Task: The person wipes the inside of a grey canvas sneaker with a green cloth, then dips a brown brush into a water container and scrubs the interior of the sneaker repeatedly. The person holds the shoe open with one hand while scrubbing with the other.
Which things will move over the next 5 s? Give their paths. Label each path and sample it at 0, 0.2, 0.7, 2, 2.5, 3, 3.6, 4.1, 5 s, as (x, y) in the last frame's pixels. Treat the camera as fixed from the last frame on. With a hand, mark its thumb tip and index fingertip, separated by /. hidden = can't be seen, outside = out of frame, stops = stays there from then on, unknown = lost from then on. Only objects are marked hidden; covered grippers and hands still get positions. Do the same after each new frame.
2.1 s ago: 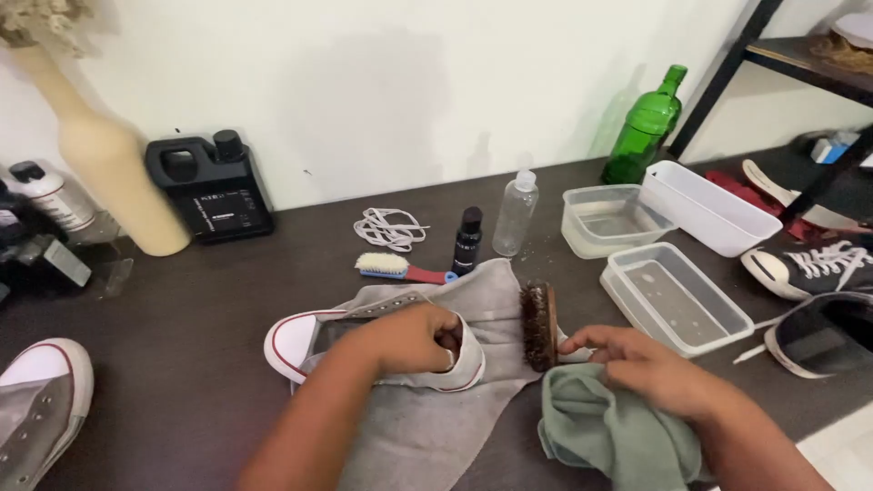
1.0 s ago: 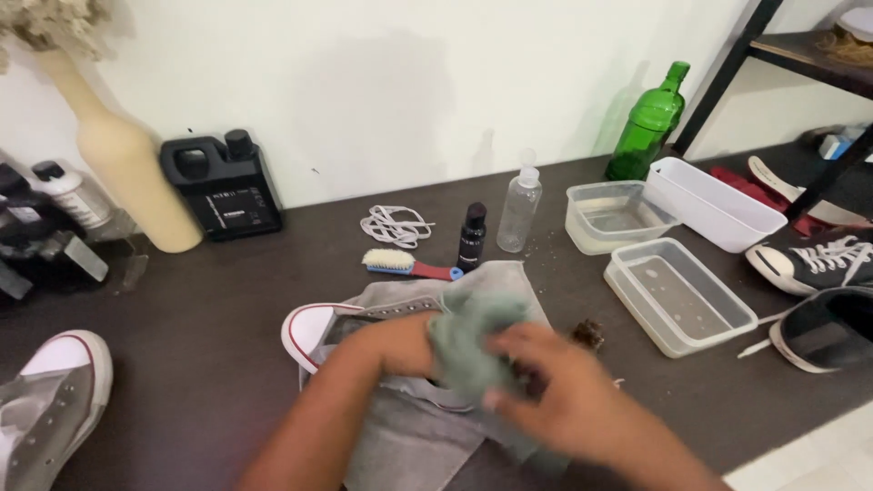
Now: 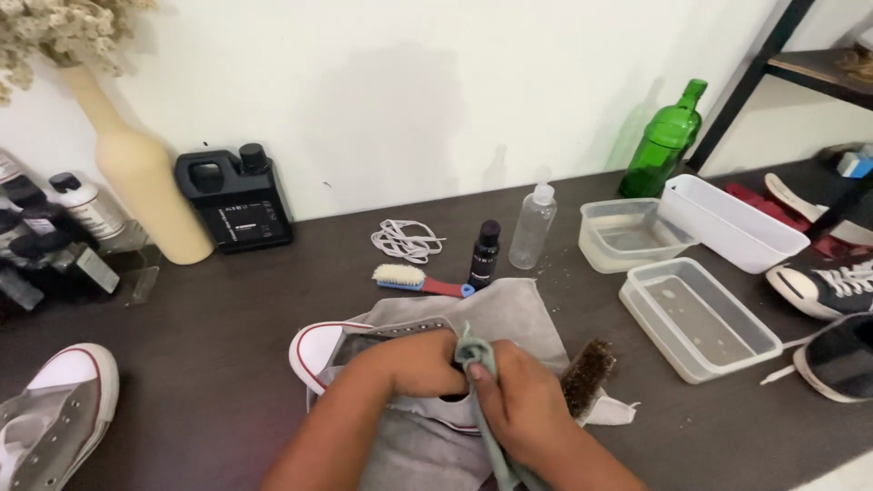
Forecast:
green cloth: (483, 389) (525, 378) (482, 401) (480, 409) (481, 413) (480, 410) (479, 420) (483, 416) (488, 403)
left hand: (460, 386)/(454, 387) (470, 390)/(484, 401) (468, 389)/(467, 389) (468, 388)/(470, 398) (465, 387)/(462, 399) (468, 394)/(459, 402) (463, 386)/(448, 391) (468, 388)/(463, 398) (469, 393)/(479, 399)
right hand: (476, 370)/(483, 369) (569, 365)/(530, 330) (484, 367)/(486, 364) (487, 385)/(496, 352) (483, 408)/(491, 363) (481, 407)/(495, 374) (469, 373)/(494, 375) (474, 386)/(489, 375) (464, 413)/(486, 366)

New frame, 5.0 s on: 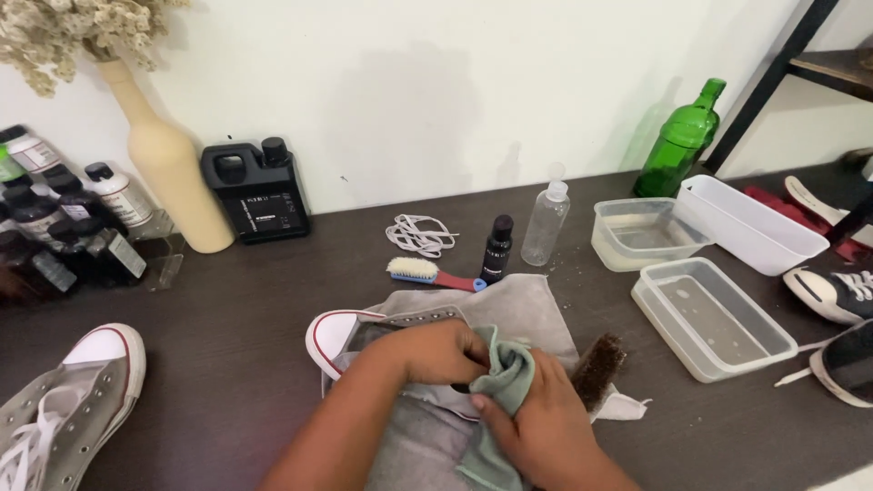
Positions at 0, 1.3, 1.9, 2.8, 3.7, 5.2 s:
grey canvas sneaker without laces: (398, 349) (394, 332) (398, 350) (418, 367) (418, 370) (432, 381)
green cloth: (499, 393) (334, 201) (338, 281) stops
brown wooden brush: (597, 371) (597, 371) (597, 371) (591, 373) (552, 355) (557, 342)
grey towel: (442, 421) (442, 421) (442, 421) (442, 421) (442, 421) (461, 393)
right hand: (476, 400)/(499, 356) (314, 183)/(334, 176) (421, 267)/(421, 234) (582, 418)/(602, 331) (535, 400)/(534, 311) (579, 457)/(586, 456)

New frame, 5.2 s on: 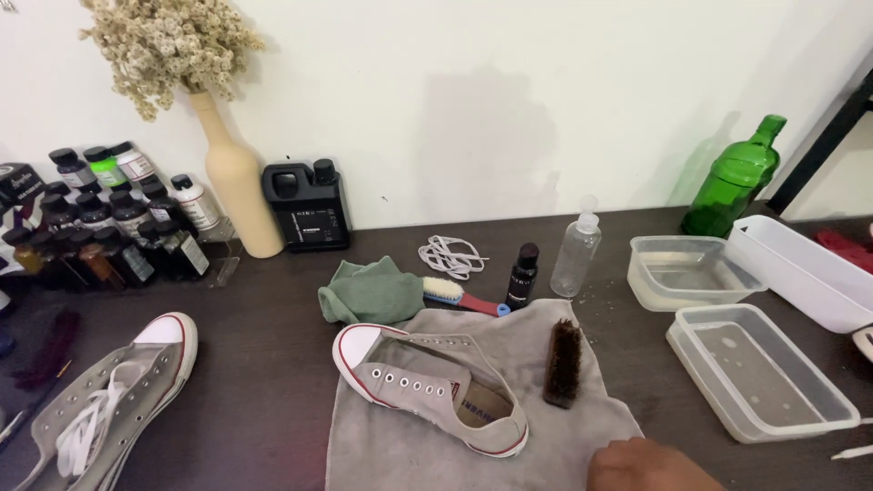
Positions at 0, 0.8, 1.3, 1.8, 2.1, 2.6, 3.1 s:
brown wooden brush: (562, 363) (562, 363) (562, 363) (562, 363) (562, 363) (571, 369) (607, 356)
grey towel: (477, 416) (487, 426) (487, 430) (490, 414) (489, 412) (511, 399) (511, 399)
right hand: outside (629, 480)/(632, 484) (576, 324)/(581, 315) (574, 322)/(577, 325) (574, 311)/(581, 318) (535, 410)/(589, 394) (606, 383)/(624, 354)

